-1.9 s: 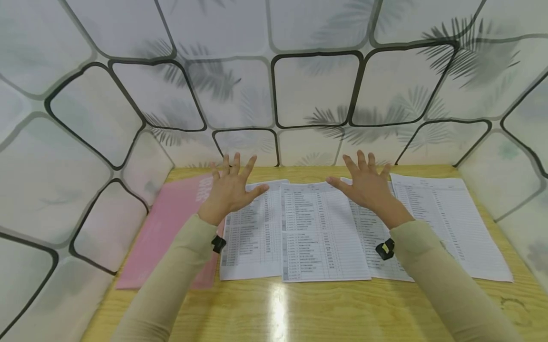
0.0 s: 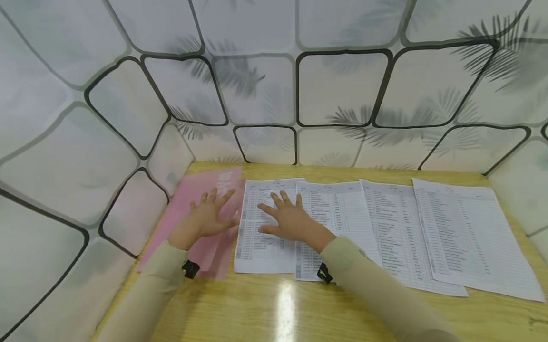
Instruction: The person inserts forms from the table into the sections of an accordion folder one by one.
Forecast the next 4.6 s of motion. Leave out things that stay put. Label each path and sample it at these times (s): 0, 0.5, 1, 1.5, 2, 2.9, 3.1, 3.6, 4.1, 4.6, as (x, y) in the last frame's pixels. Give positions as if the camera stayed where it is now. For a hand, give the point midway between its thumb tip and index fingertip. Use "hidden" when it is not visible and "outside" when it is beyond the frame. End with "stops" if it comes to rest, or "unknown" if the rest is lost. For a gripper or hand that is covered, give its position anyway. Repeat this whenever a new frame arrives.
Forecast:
left hand: (236, 202) (233, 208) (229, 209) (223, 203) (211, 197) (186, 183) (182, 181) (178, 180) (185, 183) (189, 183)

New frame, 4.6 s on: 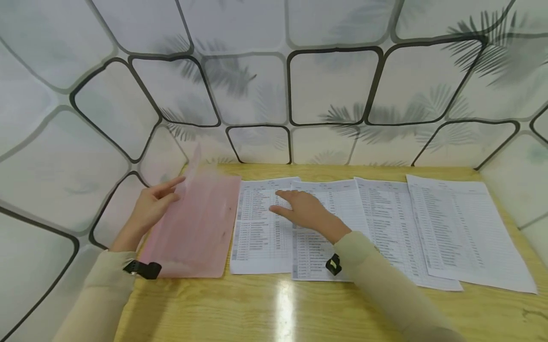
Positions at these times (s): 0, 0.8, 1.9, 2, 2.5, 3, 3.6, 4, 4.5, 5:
white printed form: (333, 229) (333, 229) (333, 229) (333, 229) (330, 228) (333, 226) (328, 221) (316, 209) (288, 197) (259, 194)
right hand: (272, 200) (334, 186) (364, 201) (362, 202) (358, 202) (358, 201) (355, 196) (344, 186) (318, 174) (293, 170)

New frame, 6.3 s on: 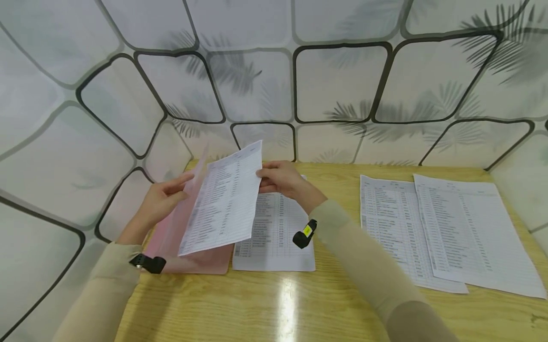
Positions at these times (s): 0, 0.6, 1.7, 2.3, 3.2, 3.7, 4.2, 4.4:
white printed form: (224, 200) (213, 202) (198, 208) stops
right hand: (256, 172) (243, 176) (217, 190) (213, 194) (209, 197) (210, 196) (226, 187) (238, 184)

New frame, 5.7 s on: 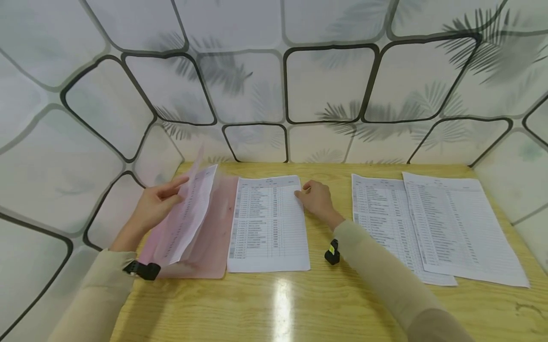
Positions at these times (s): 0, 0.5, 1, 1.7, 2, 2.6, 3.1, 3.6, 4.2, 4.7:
white printed form: (268, 223) (268, 223) (268, 223) (268, 223) (268, 223) (268, 223) (268, 223) (279, 228) (280, 221) (271, 208)

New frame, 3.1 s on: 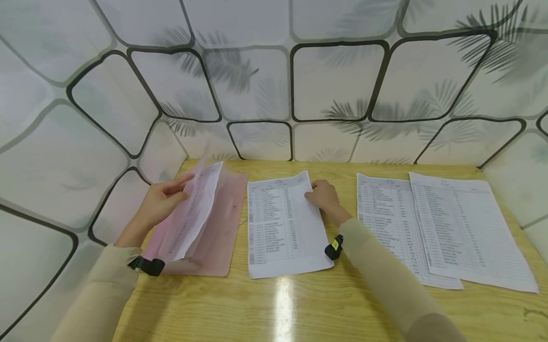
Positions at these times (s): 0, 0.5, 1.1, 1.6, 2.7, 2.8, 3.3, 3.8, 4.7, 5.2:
white printed form: (285, 225) (283, 229) (285, 223) (277, 210) (252, 203) (250, 203) (244, 203) (236, 209) (225, 210) (223, 214)
right hand: (309, 192) (306, 199) (306, 194) (303, 186) (283, 181) (281, 181) (277, 180) (269, 183) (256, 188) (252, 194)

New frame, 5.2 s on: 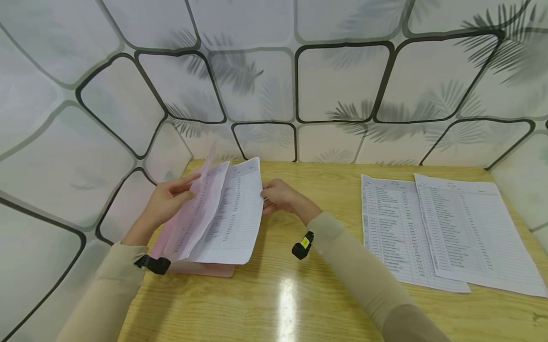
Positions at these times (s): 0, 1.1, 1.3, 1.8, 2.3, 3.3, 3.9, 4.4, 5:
right hand: (257, 194) (246, 198) (244, 200) (240, 201) (237, 203) (233, 206) (230, 206) (230, 204) (259, 193)

